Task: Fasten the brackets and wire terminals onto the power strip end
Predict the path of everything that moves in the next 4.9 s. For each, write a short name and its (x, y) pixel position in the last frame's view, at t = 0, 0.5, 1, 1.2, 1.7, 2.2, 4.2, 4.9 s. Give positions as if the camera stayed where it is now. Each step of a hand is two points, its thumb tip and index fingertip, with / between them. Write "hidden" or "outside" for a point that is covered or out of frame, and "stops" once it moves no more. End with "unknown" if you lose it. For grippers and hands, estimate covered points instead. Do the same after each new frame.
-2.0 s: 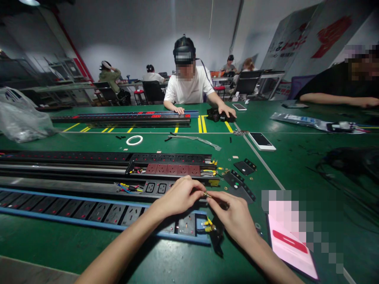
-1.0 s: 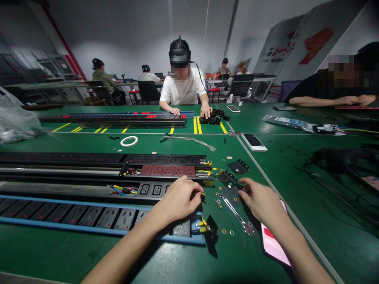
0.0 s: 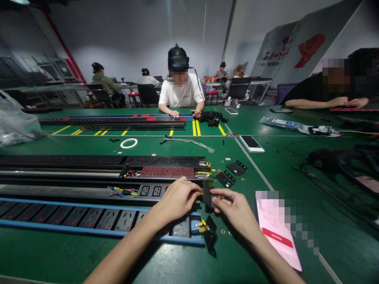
left hand: (198, 194)/(202, 194) (195, 193)/(201, 184) (203, 207)/(202, 178) (204, 205)/(204, 179) (204, 204)/(202, 178) (206, 207)/(203, 179) stops
right hand: (212, 197)/(209, 193) (201, 199)/(201, 192) (203, 199)/(200, 190) (203, 200)/(201, 190) (236, 205)/(227, 204) (231, 210)/(222, 212) (226, 218)/(222, 211) (207, 198)/(202, 196)

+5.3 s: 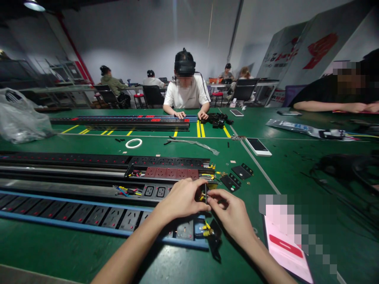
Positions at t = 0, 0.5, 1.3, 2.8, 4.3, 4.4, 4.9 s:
right hand: (210, 197)/(206, 196) (245, 213)/(236, 211) (244, 208)/(240, 215) (211, 198)/(208, 198) (212, 200)/(208, 197) (211, 200)/(207, 198) (213, 200)/(210, 197)

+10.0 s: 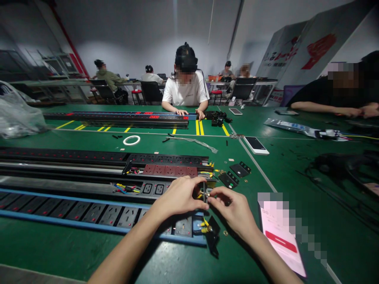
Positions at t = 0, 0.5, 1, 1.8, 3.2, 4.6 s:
right hand: (209, 197)/(209, 197) (209, 196)/(209, 198) (209, 196)/(208, 197) (211, 198)/(208, 201) (214, 199)/(210, 199) (217, 196)/(210, 194)

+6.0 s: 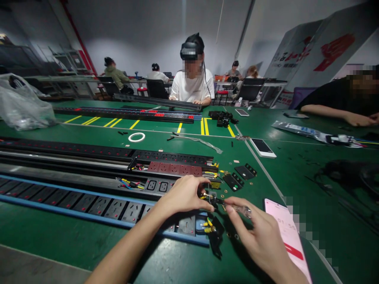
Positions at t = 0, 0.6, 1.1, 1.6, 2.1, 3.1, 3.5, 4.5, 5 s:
silver wrench: (232, 206) (240, 201) (230, 206) (223, 220) (214, 212) (222, 199) (219, 207) (216, 191) (227, 180)
right hand: (228, 209)/(224, 203) (236, 201)/(234, 200) (226, 208)/(225, 204) (217, 219)/(218, 213) (217, 213)/(211, 208) (221, 204)/(218, 199) (220, 211)/(213, 204) (216, 197)/(212, 193) (222, 187)/(221, 183)

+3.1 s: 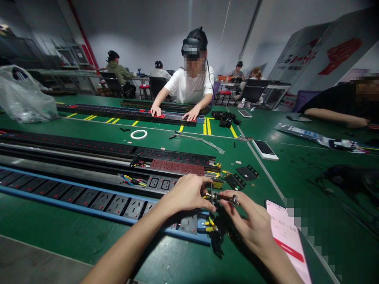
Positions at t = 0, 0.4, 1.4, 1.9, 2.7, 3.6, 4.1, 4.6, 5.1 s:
silver wrench: (226, 199) (223, 207) (219, 191) (231, 180) (222, 209) (222, 217) (223, 217) (219, 219) (220, 179)
right hand: (225, 204)/(221, 199) (224, 210)/(217, 204) (219, 197)/(215, 193) (226, 187)/(224, 183) (222, 211)/(216, 205) (224, 217)/(217, 212) (226, 218)/(216, 213) (222, 216)/(213, 215) (218, 186)/(218, 184)

